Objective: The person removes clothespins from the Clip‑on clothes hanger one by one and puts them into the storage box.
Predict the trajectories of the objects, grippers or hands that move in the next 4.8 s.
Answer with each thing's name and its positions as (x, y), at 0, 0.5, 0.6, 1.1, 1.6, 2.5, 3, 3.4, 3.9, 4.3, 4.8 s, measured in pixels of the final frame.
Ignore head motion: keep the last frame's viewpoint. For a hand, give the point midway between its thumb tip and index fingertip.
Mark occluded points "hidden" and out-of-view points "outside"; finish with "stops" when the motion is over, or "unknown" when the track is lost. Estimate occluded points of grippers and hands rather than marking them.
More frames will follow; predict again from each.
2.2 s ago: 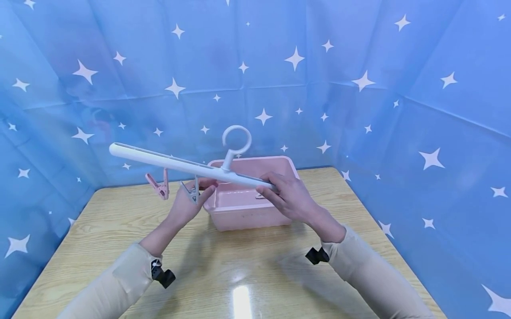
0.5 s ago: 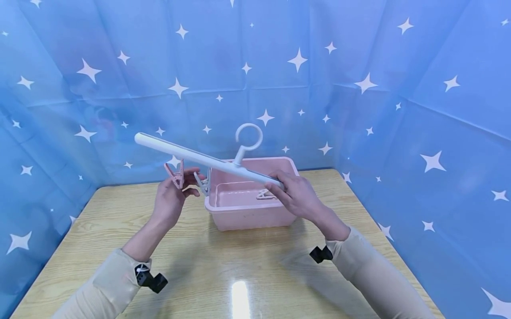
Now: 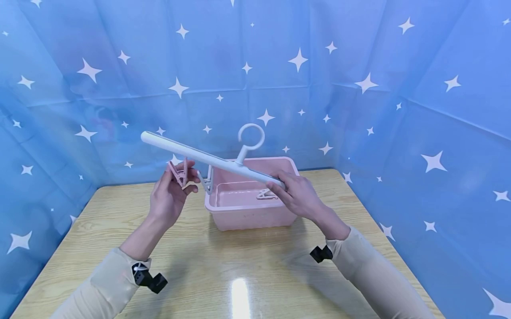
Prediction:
white clip-on clothes hanger: (237, 167) (239, 168) (239, 168) (239, 168) (238, 167) (232, 165) (231, 164) (232, 165) (231, 164) stops
pink clothespin: (181, 175) (184, 177) (184, 177) (184, 176) (180, 174) (172, 172) (172, 171) (173, 171) (173, 169) (171, 167) (171, 165)
grey-blue clothespin: (207, 183) (209, 183) (209, 183) (209, 183) (207, 183) (201, 182) (201, 182) (201, 182) (200, 181) stops
left hand: (188, 164) (188, 164) (188, 165) (188, 164) (185, 163) (177, 163) stops
right hand: (275, 184) (276, 185) (276, 185) (276, 184) (275, 184) (270, 182) (269, 182) (269, 182) (269, 177) stops

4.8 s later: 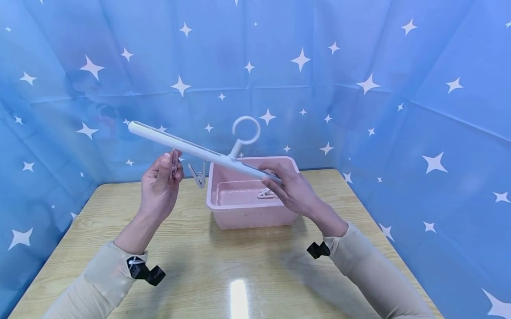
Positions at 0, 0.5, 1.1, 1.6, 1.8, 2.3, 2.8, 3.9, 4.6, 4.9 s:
white clip-on clothes hanger: (230, 161) (231, 162) (232, 162) (233, 163) (232, 163) (237, 153) (241, 149) (248, 143) (254, 140) (258, 140)
pink clothespin: (174, 163) (176, 158) (176, 157) (172, 158) (172, 157) (174, 151) (178, 153) (199, 161) (212, 170) (218, 175)
grey-blue clothespin: (200, 177) (200, 178) (201, 177) (201, 178) (201, 179) (205, 168) (209, 162) (216, 153) (221, 149) (225, 149)
left hand: (180, 159) (180, 157) (184, 154) (184, 155) (184, 154) (183, 155) (188, 158) (208, 164) (221, 173) (225, 177)
right hand: (268, 175) (268, 175) (268, 175) (269, 176) (268, 176) (270, 171) (275, 168) (282, 164) (287, 162) (290, 162)

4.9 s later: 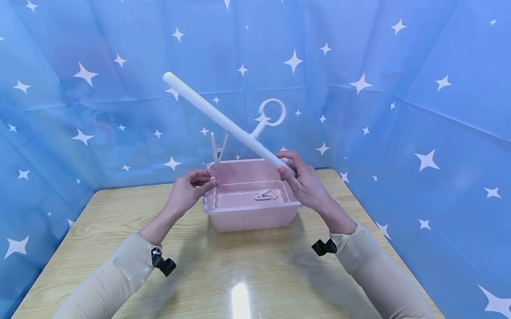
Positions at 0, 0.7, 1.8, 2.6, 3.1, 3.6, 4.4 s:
white clip-on clothes hanger: (251, 142) (256, 141) (244, 144) (238, 147) (236, 149) (233, 151) (231, 152)
pink clothespin: (212, 177) (223, 186) (227, 206) stops
grey-blue clothespin: (218, 152) (223, 151) (212, 154) (205, 159) (202, 163) stops
left hand: (220, 180) (230, 188) (213, 168) (209, 154) (210, 150) (208, 152) (206, 154)
right hand: (283, 163) (288, 163) (277, 164) (272, 165) (270, 167) (267, 168) (264, 169)

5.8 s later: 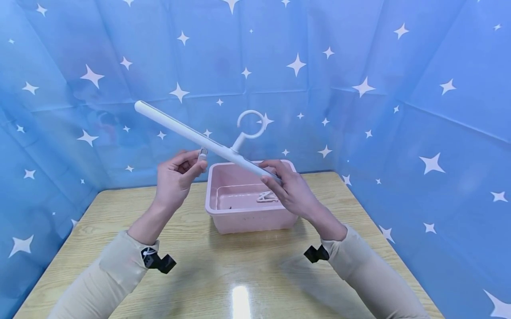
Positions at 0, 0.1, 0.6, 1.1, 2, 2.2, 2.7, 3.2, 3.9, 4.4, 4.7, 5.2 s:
white clip-on clothes hanger: (232, 155) (231, 156) (233, 151) (240, 146) (247, 142) (249, 141) (255, 139) (257, 139) (259, 138) (254, 140) (251, 140) (248, 142)
grey-blue clothespin: (202, 157) (202, 158) (199, 155) (201, 157) (211, 165) (215, 168) (223, 176) (227, 182) (237, 196) (244, 207) stops
left hand: (212, 157) (211, 158) (209, 158) (210, 161) (220, 170) (223, 172) (231, 183) (234, 189) (235, 192) (219, 177) (211, 170) (203, 159)
right hand: (267, 172) (266, 172) (267, 169) (272, 166) (280, 164) (282, 163) (287, 161) (290, 161) (291, 161) (286, 162) (283, 163) (281, 164)

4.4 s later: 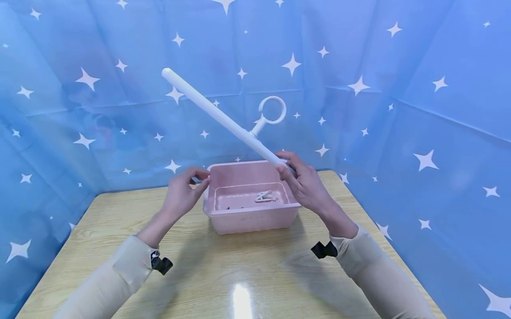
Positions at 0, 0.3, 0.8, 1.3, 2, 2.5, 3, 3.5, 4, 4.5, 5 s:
white clip-on clothes hanger: (250, 140) (247, 141) (244, 142) (240, 146) (234, 155) (227, 165) (224, 176) (223, 184) (223, 195) (224, 211) (226, 224)
left hand: (216, 177) (208, 171) (200, 160) (197, 152) (201, 149) (201, 155) (199, 172) (199, 183) (201, 198) (202, 216) (204, 231)
right hand: (282, 162) (280, 162) (277, 164) (275, 166) (269, 171) (265, 178) (263, 187) (263, 193) (264, 200) (265, 212) (266, 225)

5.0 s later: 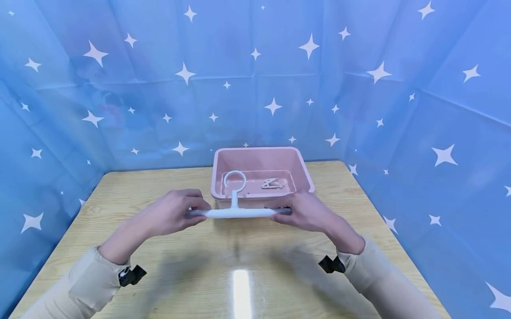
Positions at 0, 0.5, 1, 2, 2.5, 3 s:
white clip-on clothes hanger: (235, 212) (233, 227) (233, 238) (235, 252) (236, 256) (236, 259)
left hand: (213, 218) (213, 232) (212, 245) (215, 258) (216, 263) (218, 266)
right hand: (275, 215) (274, 231) (273, 242) (272, 253) (271, 257) (272, 261)

